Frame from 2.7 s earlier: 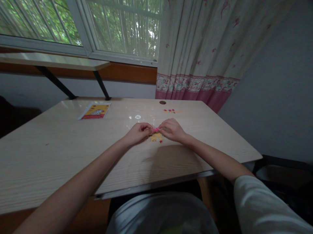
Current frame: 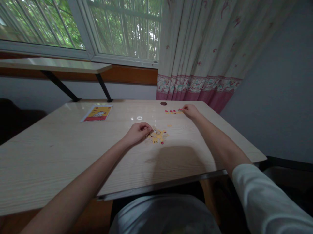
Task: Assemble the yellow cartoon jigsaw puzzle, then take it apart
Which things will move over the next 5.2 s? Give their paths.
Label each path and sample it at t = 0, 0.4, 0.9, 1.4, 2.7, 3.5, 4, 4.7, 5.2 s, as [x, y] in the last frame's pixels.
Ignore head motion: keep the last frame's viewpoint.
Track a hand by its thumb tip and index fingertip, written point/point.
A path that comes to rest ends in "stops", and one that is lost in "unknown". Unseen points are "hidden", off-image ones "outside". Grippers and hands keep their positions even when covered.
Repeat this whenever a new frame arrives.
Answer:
yellow puzzle piece with red spot: [162, 142] [162, 142] [162, 142] [162, 140] [158, 132] [165, 122] [165, 122] [187, 113] [189, 114]
right hand: [181, 110]/[182, 111] [180, 110]/[181, 111] [165, 127]/[165, 127] [162, 143]/[160, 139] [158, 135]/[157, 130] [165, 126]/[164, 120] [165, 126]/[164, 121] [187, 114]/[187, 112] [189, 114]/[189, 113]

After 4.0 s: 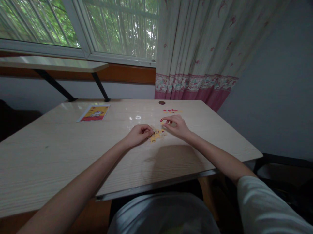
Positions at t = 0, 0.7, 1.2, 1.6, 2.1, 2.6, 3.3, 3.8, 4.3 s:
yellow puzzle piece with red spot: [163, 121] [185, 112] [187, 113] [185, 113] [184, 112] stops
right hand: [163, 126]/[162, 120] [185, 113]/[185, 111] [187, 113]/[188, 111] [186, 114]/[184, 113] [185, 114]/[184, 112] [179, 115]/[178, 115] [163, 137]/[161, 136] [159, 136]/[159, 135] [159, 134]/[159, 133]

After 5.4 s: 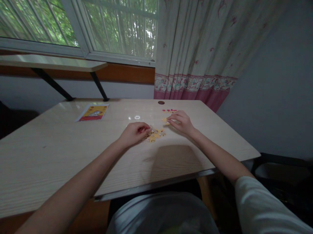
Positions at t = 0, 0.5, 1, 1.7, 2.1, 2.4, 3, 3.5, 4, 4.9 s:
yellow puzzle piece: [165, 120] [173, 123] [172, 123] [171, 123] [171, 123] [170, 123] hidden hidden hidden hidden
yellow puzzle piece: hidden hidden hidden hidden hidden hidden [161, 132] [156, 133] [156, 131] [162, 122]
left hand: [150, 130]/[150, 130] [149, 129]/[149, 131] [149, 130]/[149, 131] [150, 130]/[149, 131] [150, 130]/[149, 131] [150, 130]/[150, 131] [150, 130]/[150, 131] [155, 134]/[154, 136] [153, 130]/[152, 132] [152, 130]/[152, 132]
right hand: [168, 121]/[167, 121] [176, 123]/[176, 124] [175, 124]/[174, 123] [167, 124]/[167, 124] [172, 123]/[172, 123] [171, 123]/[170, 124] [162, 134]/[162, 134] [157, 133]/[154, 130] [159, 131]/[158, 130] [165, 123]/[165, 123]

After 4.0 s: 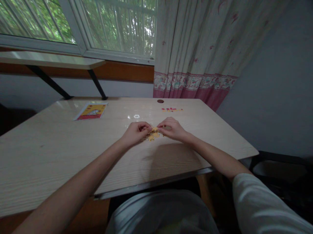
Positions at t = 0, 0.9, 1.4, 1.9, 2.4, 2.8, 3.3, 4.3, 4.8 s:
yellow puzzle piece: [155, 129] [162, 121] [173, 122] [177, 120] stops
yellow puzzle piece with red and white marks: hidden [164, 135] [164, 135] [164, 135] [164, 135] [164, 135] [165, 135] [162, 134] [155, 131]
right hand: [158, 130]/[157, 128] [165, 121]/[164, 121] [175, 121]/[175, 122] [179, 121]/[179, 122] [180, 121]/[179, 122] [179, 121]/[178, 122] [166, 136]/[165, 134] [164, 137]/[162, 135] [156, 133]/[155, 131]

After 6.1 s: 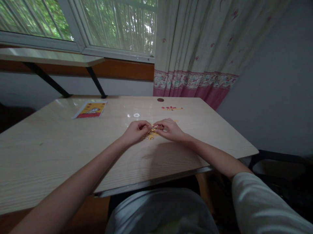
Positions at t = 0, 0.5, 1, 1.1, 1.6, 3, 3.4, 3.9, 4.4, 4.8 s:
yellow puzzle piece with red and white marks: [154, 127] [155, 125] [166, 114] [174, 110] [188, 112] [185, 110] stops
right hand: [155, 131]/[153, 127] [157, 129]/[155, 124] [167, 117]/[165, 112] [175, 112]/[173, 108] [187, 113]/[187, 112] [185, 112]/[184, 109] [184, 112]/[183, 109] [182, 112]/[181, 110] [162, 130]/[162, 128] [164, 131]/[163, 130]

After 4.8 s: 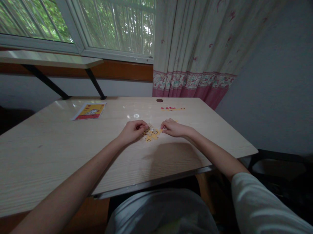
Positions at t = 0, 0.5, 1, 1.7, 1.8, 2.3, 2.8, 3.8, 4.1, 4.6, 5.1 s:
yellow puzzle piece with red edge: [161, 131] [160, 131] [159, 131] [153, 126] [153, 126] [152, 128] [153, 127] [186, 106] stops
right hand: [163, 131]/[162, 130] [162, 132]/[161, 131] [160, 133]/[159, 132] [153, 129]/[151, 126] [153, 129]/[150, 125] [154, 130]/[151, 126] [155, 129]/[153, 125] [187, 107]/[187, 106] [189, 110]/[189, 109] [170, 115]/[169, 114] [157, 137]/[156, 131]

